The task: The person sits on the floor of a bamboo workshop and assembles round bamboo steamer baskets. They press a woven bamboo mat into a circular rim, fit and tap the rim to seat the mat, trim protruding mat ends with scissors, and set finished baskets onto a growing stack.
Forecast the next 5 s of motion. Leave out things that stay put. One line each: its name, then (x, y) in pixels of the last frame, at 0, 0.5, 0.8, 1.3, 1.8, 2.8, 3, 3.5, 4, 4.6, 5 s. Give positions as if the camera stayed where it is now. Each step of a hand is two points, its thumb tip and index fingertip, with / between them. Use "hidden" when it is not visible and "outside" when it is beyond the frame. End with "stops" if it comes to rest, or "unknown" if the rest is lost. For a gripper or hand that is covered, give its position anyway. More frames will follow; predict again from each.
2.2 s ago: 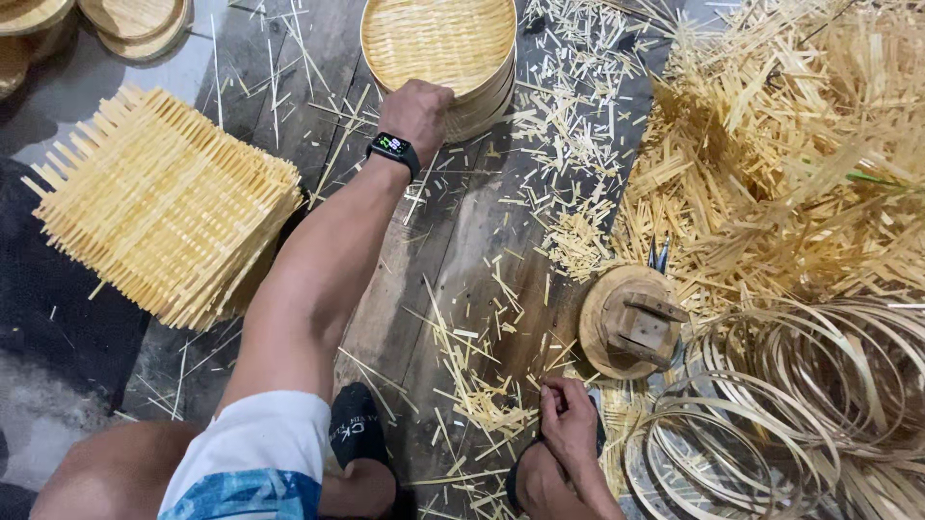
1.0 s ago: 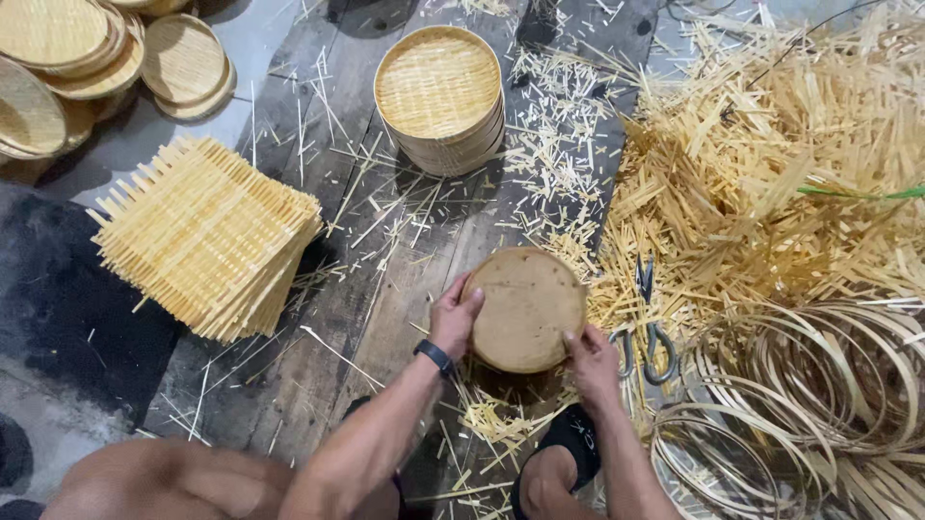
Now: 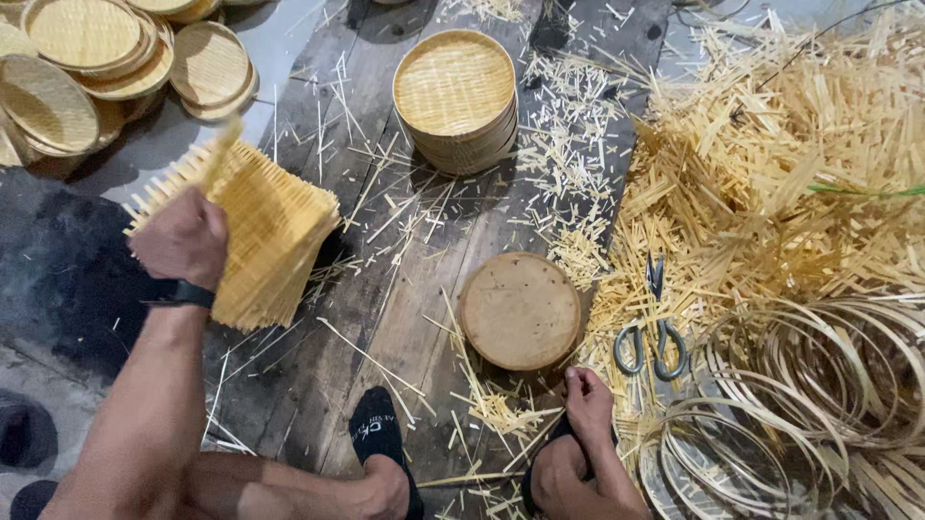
woven bamboo mat: (195, 181) (524, 321) (516, 320) (498, 331) stops
bamboo rim hoop: hidden hidden hidden hidden hidden outside outside (498, 506) (497, 388) (507, 337) (486, 387)
left hand: (202, 194)/(202, 208) (497, 406)/(518, 385) (454, 313)/(442, 298) (413, 310)/(399, 283) (385, 296)/(377, 276) outside/(635, 499) (529, 436)/(529, 453) (484, 321)/(486, 380) (422, 276)/(417, 309) (406, 269)/(408, 303) (439, 282)/(425, 311)
right hand: (570, 370)/(567, 372) (599, 346)/(583, 343) (561, 351)/(569, 347) (634, 396)/(659, 392) outside outside (549, 475)/(569, 473) (479, 393)/(491, 382) (636, 349)/(588, 348) (646, 354)/(593, 351) (598, 362)/(568, 374)

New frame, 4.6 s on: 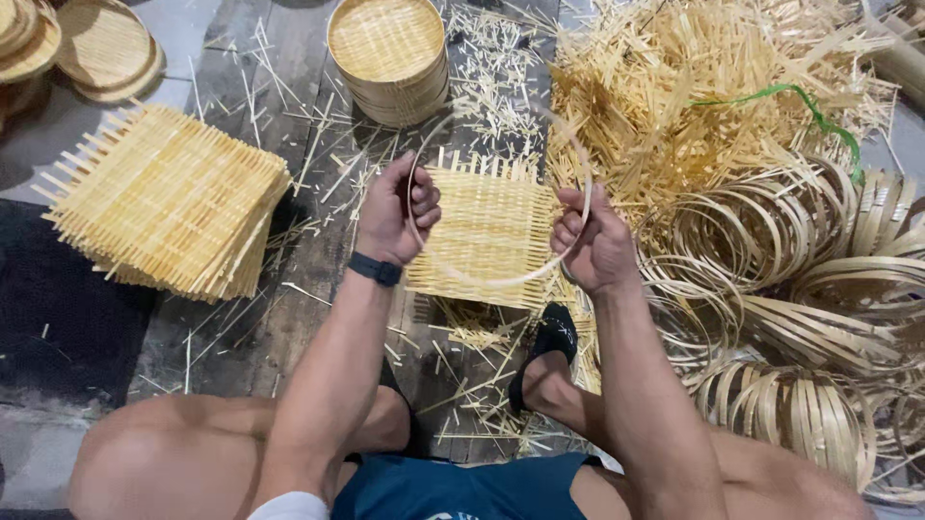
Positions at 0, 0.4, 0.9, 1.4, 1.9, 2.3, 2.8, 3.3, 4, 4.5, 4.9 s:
woven bamboo mat: (484, 234) (484, 234) (484, 234) (484, 234) (484, 234) (484, 234) (484, 234) (484, 234) (484, 234) (490, 196) (490, 200)
bamboo rim hoop: (499, 195) (486, 245) (480, 234) (477, 241) (476, 243) (467, 247) (469, 240) (465, 240) (469, 234) (480, 219) (480, 223)
left hand: (409, 151)/(416, 179) (435, 164)/(427, 190) (425, 216)/(422, 209) (426, 234)/(417, 230) (424, 237)/(416, 235) (418, 238)/(411, 243) (427, 228)/(417, 224) (421, 231)/(408, 225) (425, 215)/(419, 216) (474, 164)/(472, 164) (474, 172)/(472, 169)
right hand: (603, 186)/(564, 196) (569, 205)/(547, 224) (536, 234)/(539, 227) (533, 245)/(536, 239) (533, 243)/(535, 237) (522, 245)/(527, 252) (524, 235)/(528, 231) (520, 228)/(524, 228) (519, 219)/(525, 218) (438, 268)/(446, 226) (440, 272)/(443, 237)

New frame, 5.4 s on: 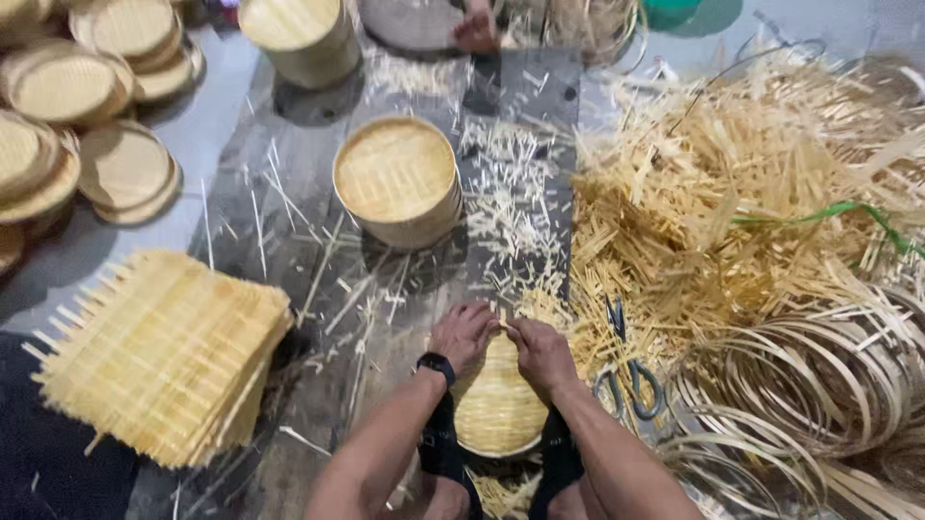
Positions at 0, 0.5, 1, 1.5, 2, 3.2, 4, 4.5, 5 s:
round wooden mold with handle: hidden hidden hidden hidden hidden (508, 437) (497, 390) (503, 410) (501, 405)
woven bamboo mat: (499, 397) (495, 400) (494, 393) (491, 399) (490, 391) (518, 400) (504, 374) (499, 411) (497, 411)
bamboo rim hoop: (500, 390) (495, 391) (495, 390) (488, 391) (491, 383) (509, 405) (499, 387) (498, 410) (496, 408)
large metal scissors: (623, 364) (623, 364) (623, 364) (623, 364) (623, 364) (623, 364) (621, 373) (643, 423) (602, 421)
left hand: (496, 322)/(493, 315) (497, 311)/(486, 321) (500, 317)/(485, 330) (459, 339)/(445, 331) (444, 332)/(439, 339) (512, 380)/(502, 342) (531, 409)/(499, 351) (517, 451)/(506, 380) (511, 441)/(488, 368)
right hand: (509, 330)/(506, 320) (518, 327)/(518, 329) (523, 319)/(524, 349) (463, 319)/(474, 318) (454, 318)/(472, 314) (753, 461)/(766, 444) (615, 415)/(636, 395) (619, 455)/(615, 462) (576, 443)/(596, 456)

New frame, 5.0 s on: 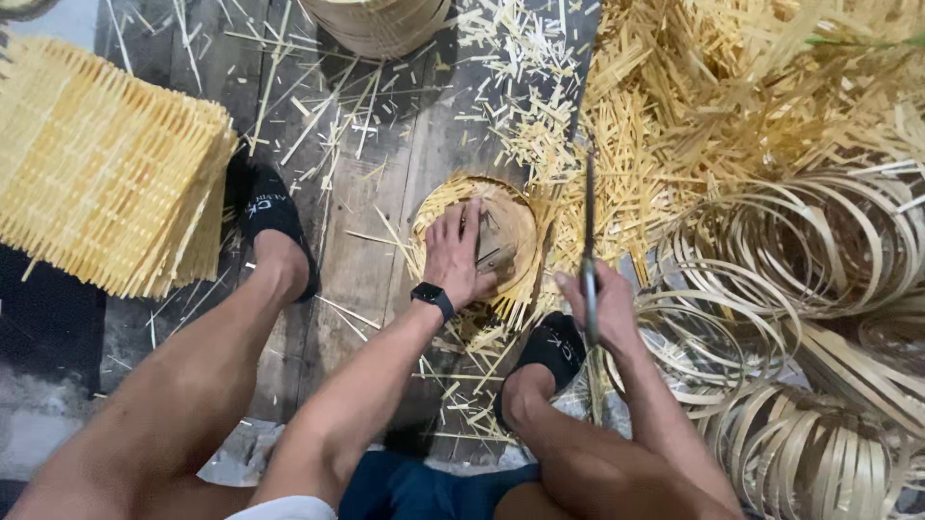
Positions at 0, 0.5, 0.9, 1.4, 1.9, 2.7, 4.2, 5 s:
round wooden mold with handle: (486, 238) (500, 249) (491, 256) (482, 265) (482, 260) (482, 262) (477, 238) (480, 235)
woven bamboo mat: (480, 243) (495, 252) (486, 257) (477, 268) (477, 259) (485, 258) (481, 239) (480, 237)
bamboo rim hoop: (480, 241) (494, 250) (486, 254) (478, 264) (479, 259) (484, 260) (481, 240) (480, 237)
large metal scissors: (590, 260) (581, 264) (576, 253) (541, 237) (554, 240) (570, 253) (553, 229) (560, 216)
left hand: (493, 275)/(474, 197) (525, 272)/(485, 205) (504, 284)/(483, 206) (477, 296)/(498, 218) (498, 283)/(487, 214) (499, 292)/(497, 218) (517, 264)/(491, 198) (494, 277)/(507, 213)
right hand: (560, 278)/(578, 291) (584, 281)/(608, 282) (580, 268)/(600, 261) (560, 259)/(584, 243) (576, 260)/(592, 255) (575, 261)/(592, 245) (569, 240)/(581, 225) (571, 229)/(582, 212)

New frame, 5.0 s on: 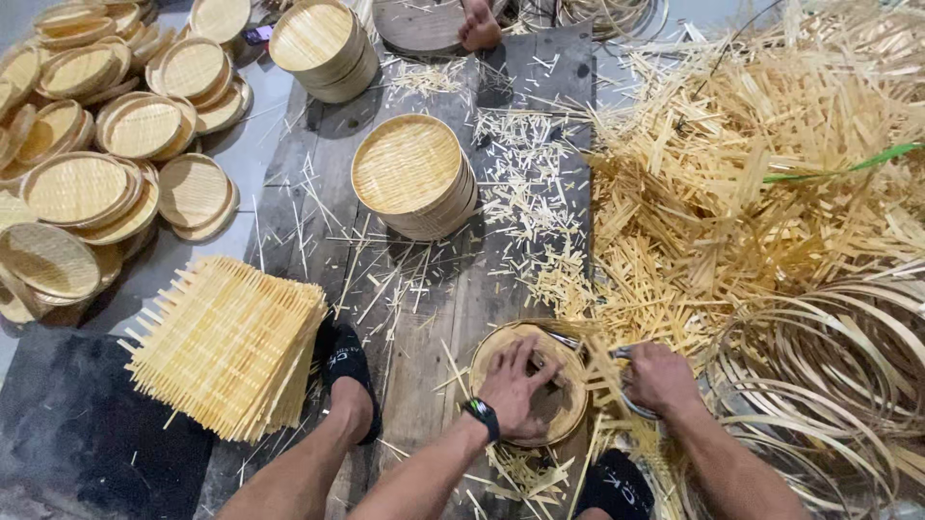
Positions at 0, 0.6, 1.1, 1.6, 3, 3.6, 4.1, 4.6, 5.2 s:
round wooden mold with handle: (532, 381) (528, 382) (527, 385) (515, 379) (542, 411) (540, 409) (536, 384) (527, 386) (568, 394)
woven bamboo mat: (529, 383) (525, 382) (524, 385) (513, 380) (545, 410) (540, 413) (536, 390) (528, 392) (578, 377)
bamboo rim hoop: (529, 383) (525, 382) (524, 385) (513, 380) (545, 410) (540, 413) (536, 390) (528, 392) (579, 379)
large metal scissors: (607, 357) (591, 346) (585, 345) (725, 412) (649, 353) stops
left hand: (548, 424)/(551, 358) (537, 404)/(555, 354) (527, 412)/(566, 371) (524, 391)/(508, 336) (562, 341)/(552, 332) (499, 373)/(490, 370) (500, 409)/(509, 410) (515, 427)/(508, 420) (536, 372)/(532, 344)
right hand: (622, 369)/(631, 351) (631, 376)/(636, 371) (624, 365)/(632, 350) (713, 427)/(738, 423) (587, 385)/(591, 386) (591, 404)/(595, 411) (583, 416)/(575, 424) (566, 423)/(565, 424) (547, 392)/(561, 373)

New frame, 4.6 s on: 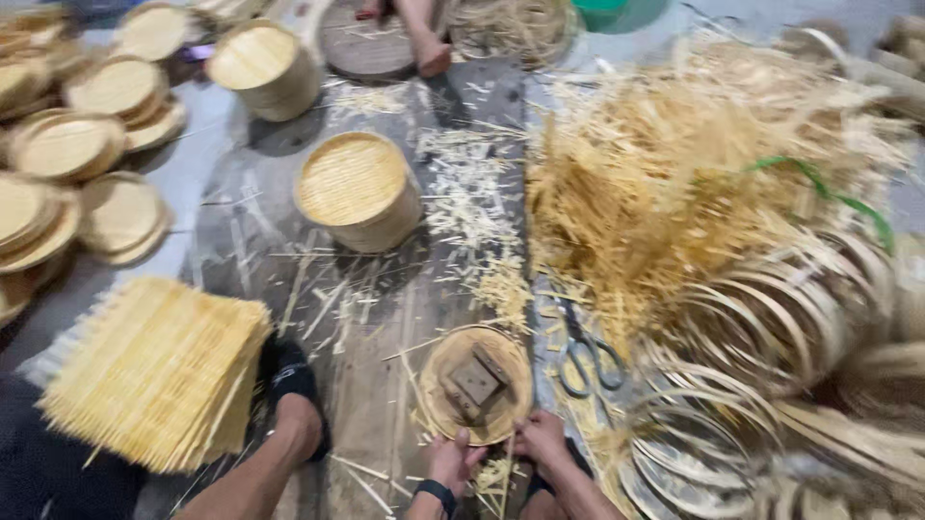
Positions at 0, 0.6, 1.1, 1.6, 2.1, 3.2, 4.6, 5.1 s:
round wooden mold with handle: (476, 383) (511, 380) (500, 379) (527, 445) (539, 435) (479, 353) hidden hidden
woven bamboo mat: (476, 384) (515, 356) (478, 343) (434, 349) (408, 196) (332, 190) (332, 190) hidden
bamboo rim hoop: (476, 384) (516, 358) (479, 344) (434, 349) (408, 196) (332, 190) (332, 190) hidden
woven bamboo mat: (147, 368) (147, 368) (147, 368) (147, 368) (147, 368) (147, 368) (473, 352) (472, 365)
left hand: (466, 424)/(459, 419) (481, 361)/(475, 336) (434, 316)/(430, 324) (476, 373)/(454, 343) (389, 266)/(404, 252) (370, 334)/(359, 321) (472, 445)/(483, 422) (421, 380)/(411, 370)
right hand: (513, 414)/(513, 415) (492, 381)/(505, 365) (530, 392)/(514, 385) (564, 460)/(539, 448) (577, 449)/(547, 434) (526, 376)/(515, 386) (536, 351)/(533, 340) (517, 374)/(525, 363)

